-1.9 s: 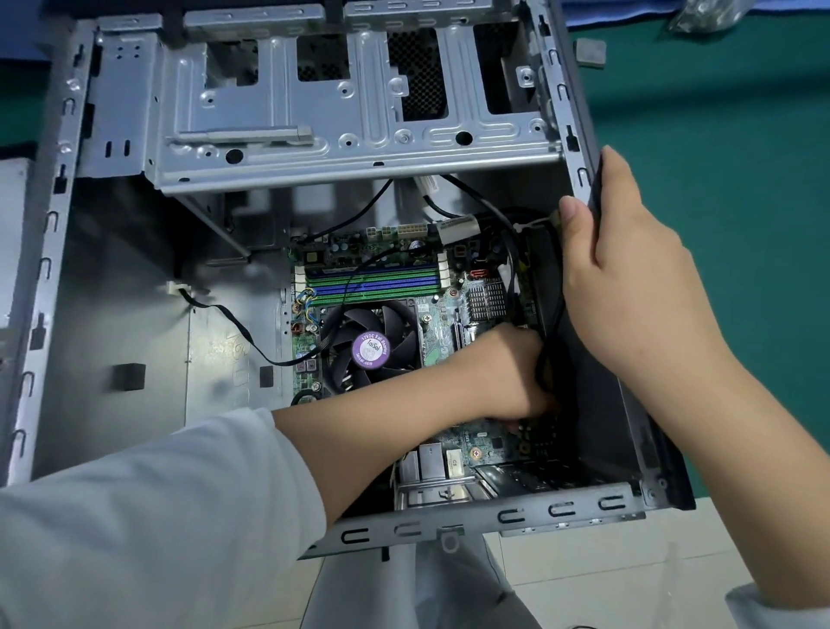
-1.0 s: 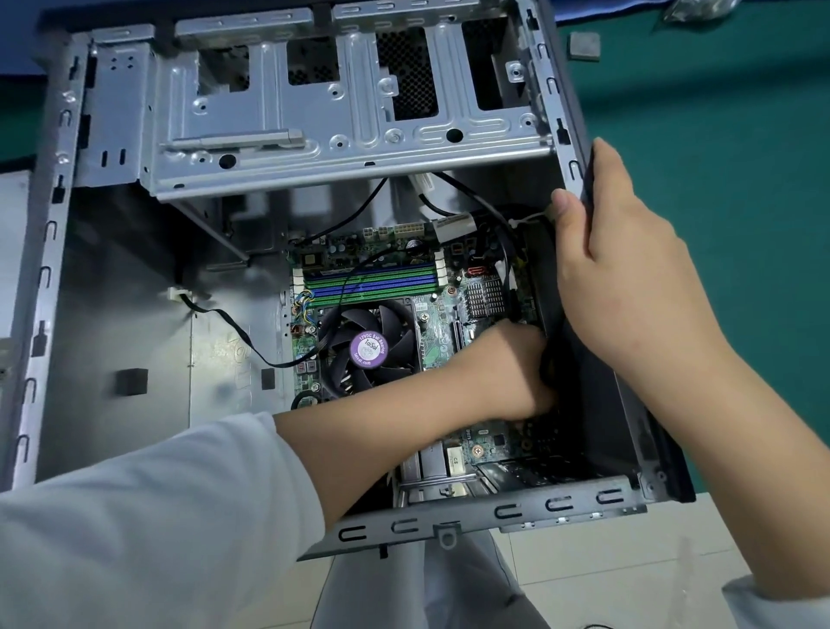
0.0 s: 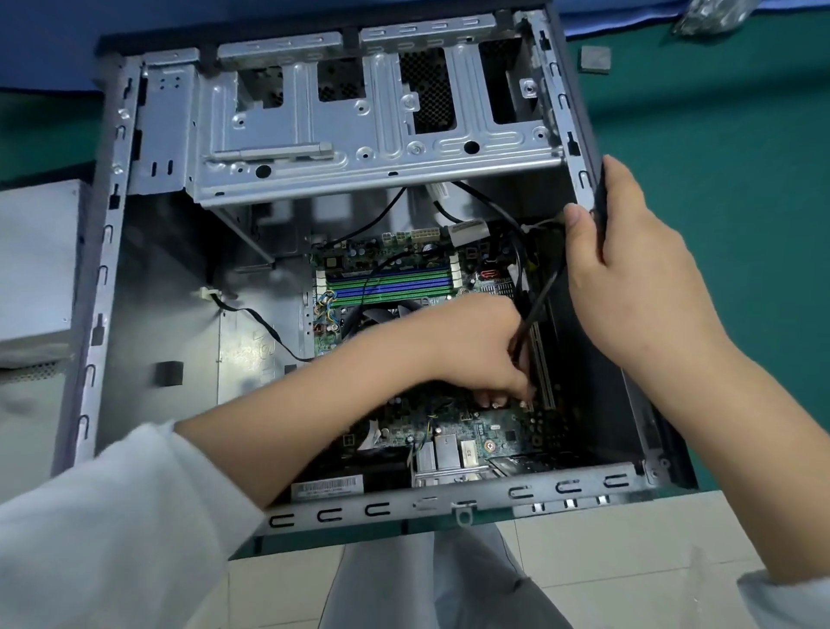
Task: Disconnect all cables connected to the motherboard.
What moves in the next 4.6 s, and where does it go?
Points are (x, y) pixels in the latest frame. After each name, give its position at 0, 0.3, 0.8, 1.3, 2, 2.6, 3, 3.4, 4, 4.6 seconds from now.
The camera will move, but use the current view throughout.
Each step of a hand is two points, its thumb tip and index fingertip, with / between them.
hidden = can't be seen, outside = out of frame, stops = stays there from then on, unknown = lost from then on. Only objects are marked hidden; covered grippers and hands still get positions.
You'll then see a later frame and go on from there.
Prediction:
black cable with orange connector: (537, 306) (493, 275) (521, 337) (512, 330) (519, 325) (528, 322) (511, 312) (442, 252) (465, 250) (468, 199)
left hand: (520, 383)/(509, 388) (448, 326)/(430, 336) (522, 256)/(526, 238) (523, 242)/(514, 232) (519, 230)/(522, 219) (518, 239)/(517, 212) (483, 304)/(488, 251) (463, 296)/(484, 268) (354, 140)/(392, 124) (367, 102)/(386, 81)
right hand: (571, 207)/(599, 149) (563, 246)/(555, 197) (511, 294)/(546, 304) (514, 284)/(544, 296) (519, 282)/(545, 296) (512, 282)/(543, 278) (546, 285)/(545, 274) (437, 299)/(457, 321) (480, 274)/(475, 295) (470, 225)/(454, 234)

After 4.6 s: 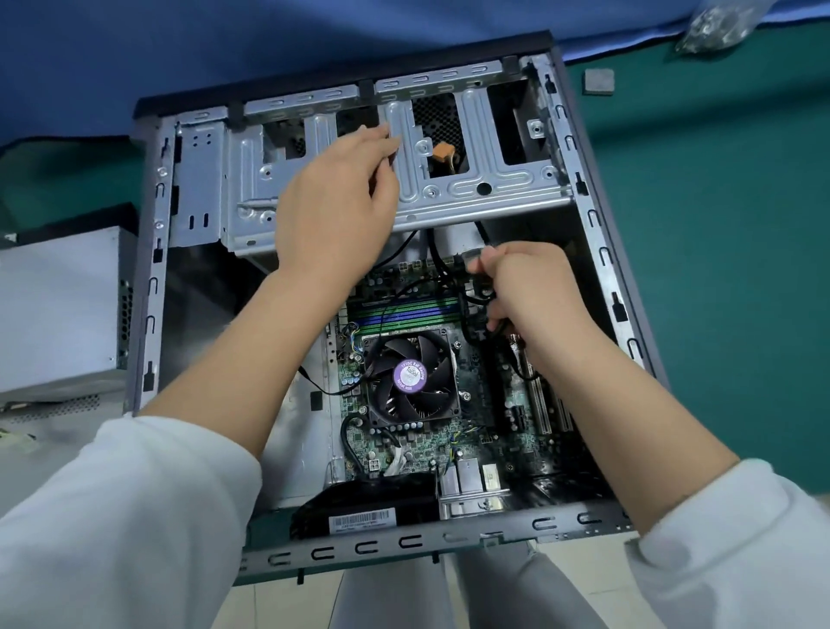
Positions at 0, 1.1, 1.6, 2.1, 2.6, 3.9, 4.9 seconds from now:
black cable with orange connector: (481, 236) (424, 170) (435, 167) (415, 157) (364, 110) (237, 165) (268, 130)
left hand: (384, 155)/(400, 131) (354, 99)/(356, 93) (422, 144)/(394, 140) (411, 152)/(382, 133) (312, 77)/(307, 84) (322, 108)/(337, 82) (355, 211)/(356, 214)
right hand: (483, 258)/(469, 271) (436, 280)/(432, 277) (455, 236)/(445, 262) (490, 242)/(472, 235) (461, 265)/(458, 265) (488, 294)/(473, 269) (487, 299)/(478, 268)

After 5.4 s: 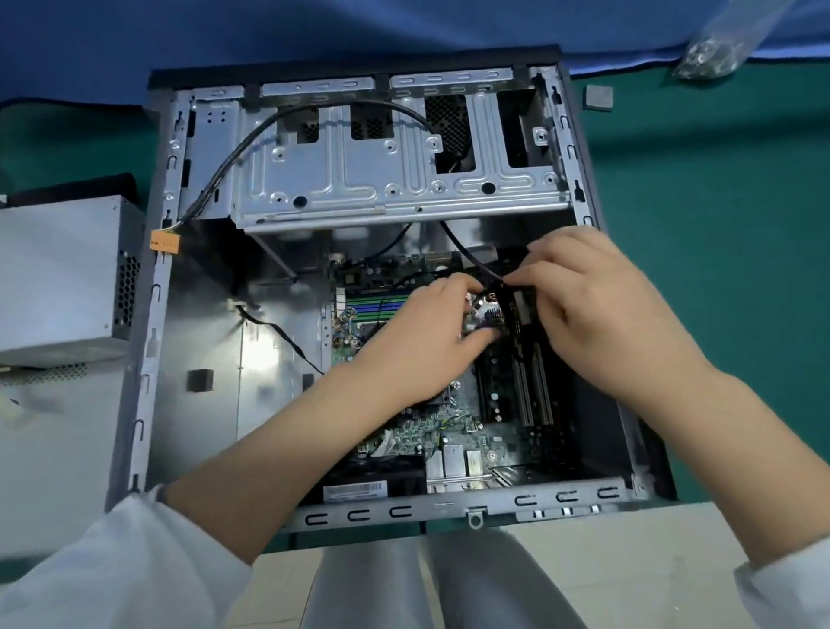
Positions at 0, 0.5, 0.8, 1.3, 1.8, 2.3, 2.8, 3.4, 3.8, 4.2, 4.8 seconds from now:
black cable with yellow connector: (477, 263) (479, 271) (478, 269) (494, 287) (457, 254) (457, 261) (441, 258) (439, 258) (441, 264) (427, 262) (425, 262)
left hand: (497, 328)/(482, 282) (460, 295)/(459, 302) (475, 305)/(457, 271) (453, 313)/(480, 279) (513, 310)/(521, 299) (532, 290)/(539, 259) (516, 275)/(520, 270) (521, 272)/(529, 281) (521, 282)/(528, 272) (512, 271)/(524, 287) (511, 278)/(515, 266)
right hand: (547, 291)/(514, 277) (588, 274)/(532, 264) (582, 270)/(533, 263) (526, 292)/(528, 306) (570, 257)/(597, 184) (572, 257)/(601, 177) (567, 255)/(601, 180) (568, 258)/(601, 181) stops

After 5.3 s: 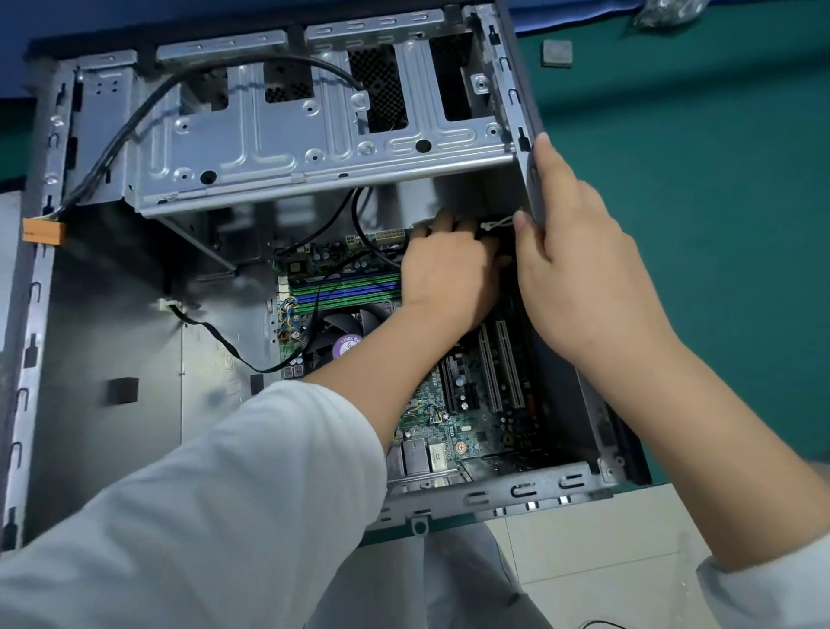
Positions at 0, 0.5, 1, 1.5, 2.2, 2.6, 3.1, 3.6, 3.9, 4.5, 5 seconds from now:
left hand: (488, 256)/(480, 244) (490, 250)/(481, 249) (489, 253)/(483, 246) (490, 248)/(484, 246) (483, 253)/(480, 246) (490, 250)/(486, 243) (491, 256)/(489, 238) (490, 260)/(486, 246) (485, 254)/(469, 246) (484, 237)/(461, 245) (487, 235)/(467, 253)

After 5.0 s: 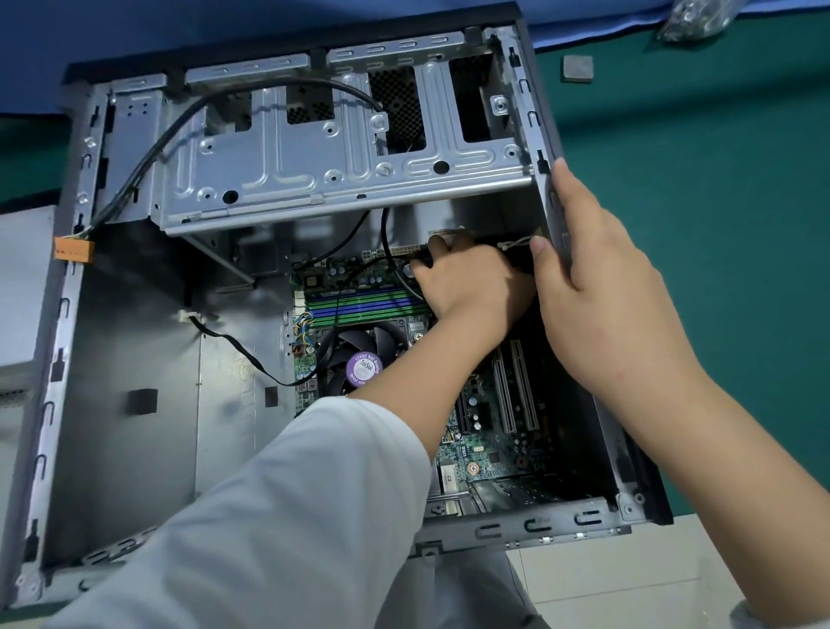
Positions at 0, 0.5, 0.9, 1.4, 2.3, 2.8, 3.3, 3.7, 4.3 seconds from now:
left hand: (504, 254)/(483, 270) (505, 257)/(486, 272) (505, 272)/(489, 266) (508, 278)/(497, 267) (496, 279)/(492, 284) (497, 281)/(492, 281) (499, 279)/(498, 278) (501, 280)/(498, 280) (506, 279)/(495, 282)

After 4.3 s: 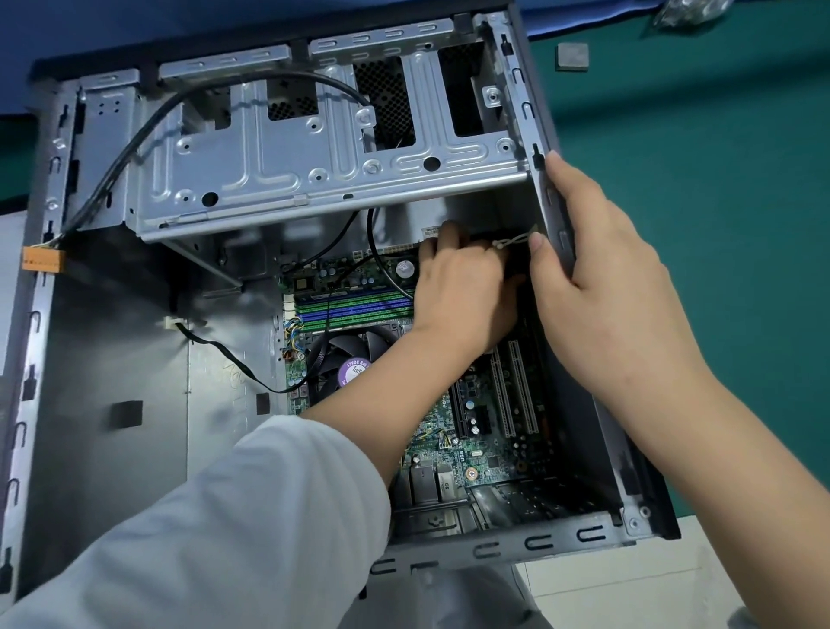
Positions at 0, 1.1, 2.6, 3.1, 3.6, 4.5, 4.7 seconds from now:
black cable with yellow connector: (383, 270) (385, 269) (388, 270) (387, 275) (427, 317) (415, 255) (432, 223)
left hand: (502, 277)/(491, 281) (496, 265)/(480, 265) (501, 274)/(492, 270) (501, 276)/(499, 274) (376, 223)/(401, 236) (348, 88)/(372, 84) (365, 95)/(404, 103)
right hand: (533, 240)/(545, 150) (533, 238)/(545, 150) (534, 239)/(543, 151) (533, 236)/(545, 145) (475, 274)/(475, 208) (388, 277)/(377, 275) (418, 245)/(411, 228)

